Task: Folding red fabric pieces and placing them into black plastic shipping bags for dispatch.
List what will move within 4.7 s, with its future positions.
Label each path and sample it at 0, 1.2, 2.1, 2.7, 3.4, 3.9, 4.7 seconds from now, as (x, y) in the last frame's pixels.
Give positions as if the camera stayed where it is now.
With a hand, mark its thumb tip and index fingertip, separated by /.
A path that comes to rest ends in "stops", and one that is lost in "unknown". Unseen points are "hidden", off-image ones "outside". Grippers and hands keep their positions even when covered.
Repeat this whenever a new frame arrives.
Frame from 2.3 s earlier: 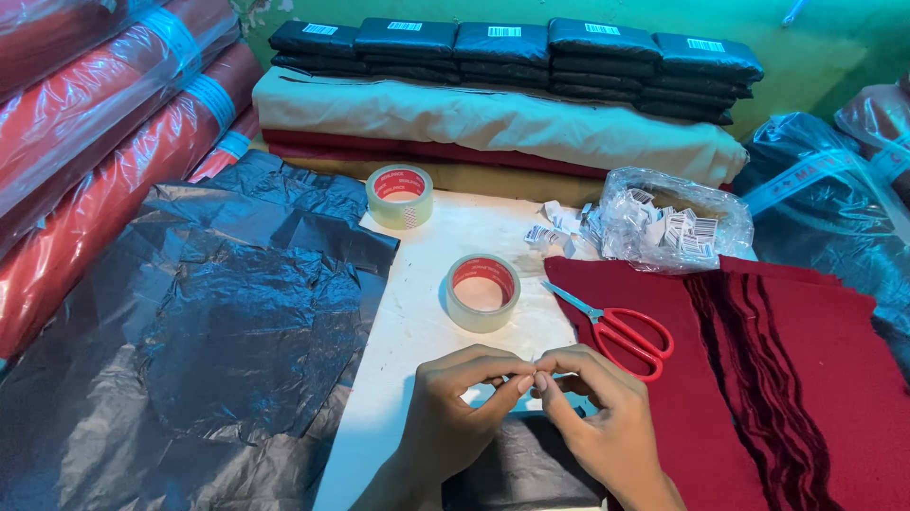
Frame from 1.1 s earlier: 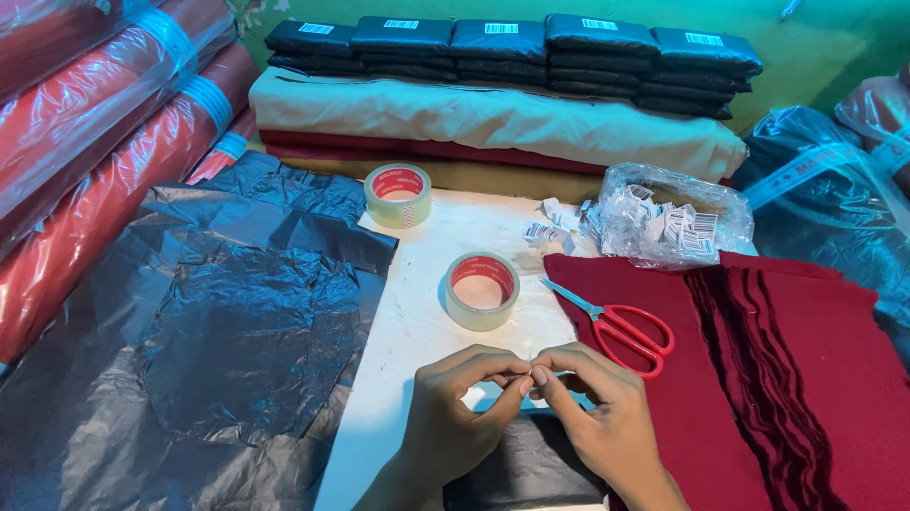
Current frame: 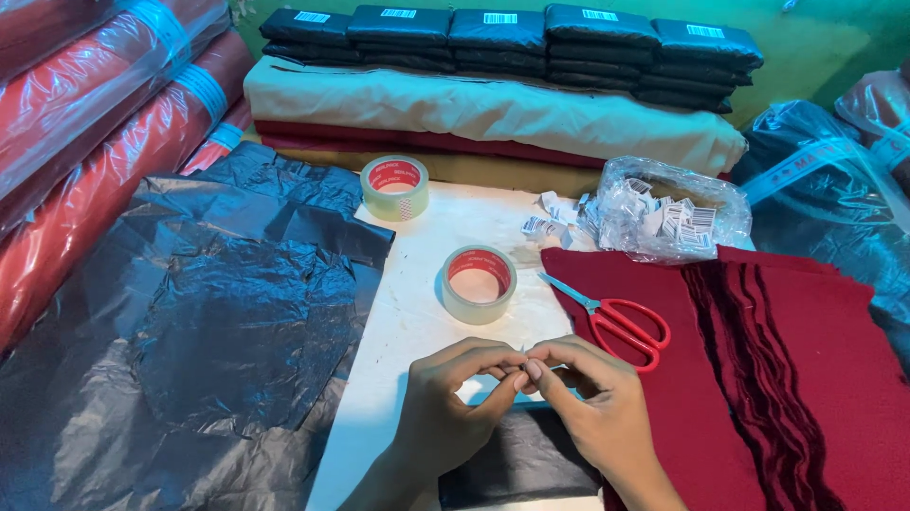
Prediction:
white barcode sticker: (523, 355) (523, 351) (526, 356) (531, 362) (524, 374) (522, 375) (521, 353)
right hand: (530, 367)/(524, 361) (534, 373)/(528, 373) (539, 376)/(538, 378) (537, 377)/(543, 389) (527, 378)/(525, 380) (529, 376)/(530, 381) (530, 372)/(531, 371)

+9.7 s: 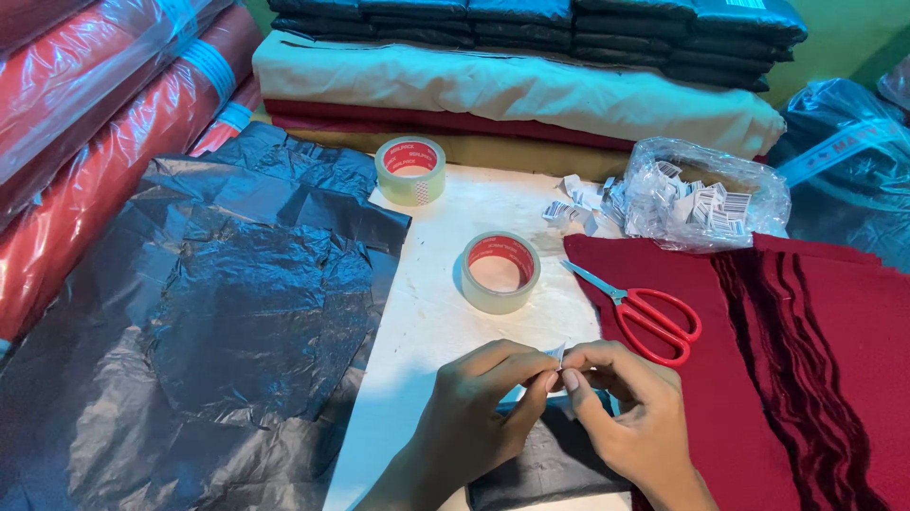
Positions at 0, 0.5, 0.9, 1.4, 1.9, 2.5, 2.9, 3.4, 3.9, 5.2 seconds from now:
white barcode sticker: (556, 356) (551, 352) (556, 364) (553, 368) (548, 368) (512, 346) (544, 348) (489, 340) (517, 340) (551, 435)
white sticker backing paper: hidden hidden hidden hidden hidden (576, 350) (552, 358) (578, 338) (545, 355) (545, 355)
left hand: (549, 377)/(558, 365) (548, 375)/(556, 362) (550, 376)/(562, 369) (553, 379)/(554, 377) (543, 371)/(549, 375) (503, 350)/(499, 361) (536, 362)/(533, 372) (470, 329)/(489, 341) (500, 346)/(497, 352) (510, 499)/(512, 429)
right hand: (569, 376)/(565, 368) (566, 369)/(565, 370) (567, 371)/(566, 373) (564, 376)/(561, 376) (563, 374)/(562, 384) (599, 358)/(600, 366) (560, 363)/(562, 368) (609, 345)/(606, 361) (580, 349)/(570, 342) (553, 419)/(549, 428)

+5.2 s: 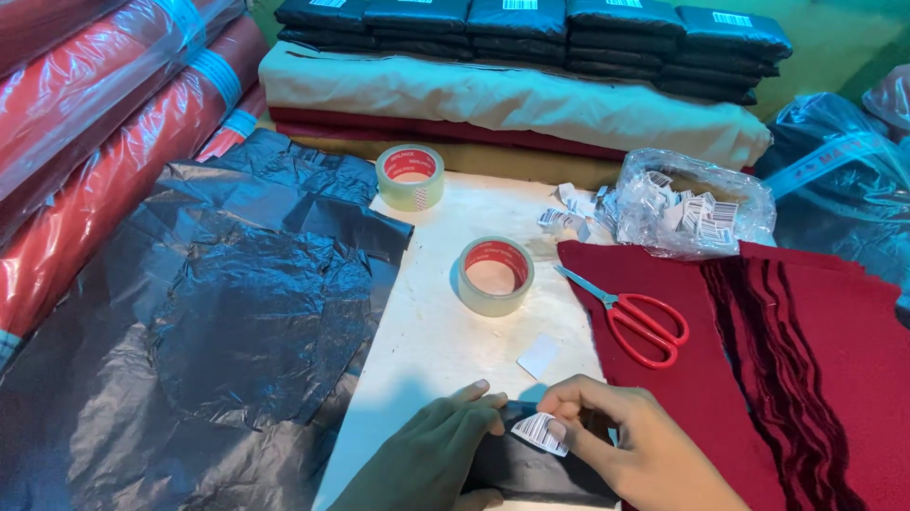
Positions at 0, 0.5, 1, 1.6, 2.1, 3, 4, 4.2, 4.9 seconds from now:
white barcode sticker: (542, 433) (537, 447) (537, 443) (535, 444) (534, 443) (533, 444) (522, 448) stops
left hand: (502, 494)/(504, 427) (511, 480)/(520, 446) (521, 445)/(518, 436) (518, 442)/(509, 442) (518, 442)/(509, 435) (508, 452)/(505, 445) (505, 451)/(504, 397) (532, 456)/(526, 408) (535, 488)/(521, 418)
right hand: (543, 417)/(540, 426) (534, 437)/(522, 437) (531, 440)/(524, 426) (536, 440)/(530, 421) (537, 442)/(534, 418) (560, 457)/(553, 434) (605, 473)/(620, 430) (532, 474)/(526, 420) (533, 475)/(528, 419)

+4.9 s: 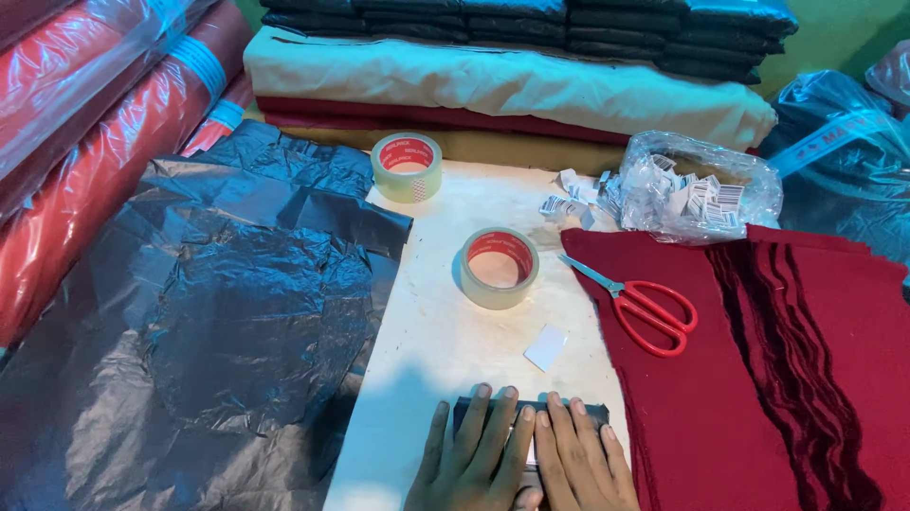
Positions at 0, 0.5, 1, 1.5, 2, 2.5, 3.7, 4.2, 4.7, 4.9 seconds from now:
black plastic-wrapped package: (529, 453) (529, 453) (543, 453) (620, 335) (562, 115) outside outside stops
white barcode sticker: (535, 442) (535, 442) (533, 445) (592, 331) (556, 112) outside outside stops
left hand: (550, 482)/(532, 412) (534, 482)/(511, 402) (469, 446)/(490, 402) (561, 408)/(557, 303) (514, 176)/(531, 98) (481, 52)/outside (507, 21)/outside (500, 222)/(516, 200) (420, 410)/(413, 366) (438, 443)/(417, 377)
right hand: (546, 468)/(539, 412) (534, 477)/(557, 398) (561, 485)/(574, 396) (621, 408)/(633, 307) (588, 200)/(584, 109) (539, 63)/outside (569, 39)/outside (551, 251)/(538, 195) (443, 419)/(425, 360) (439, 426)/(431, 377)

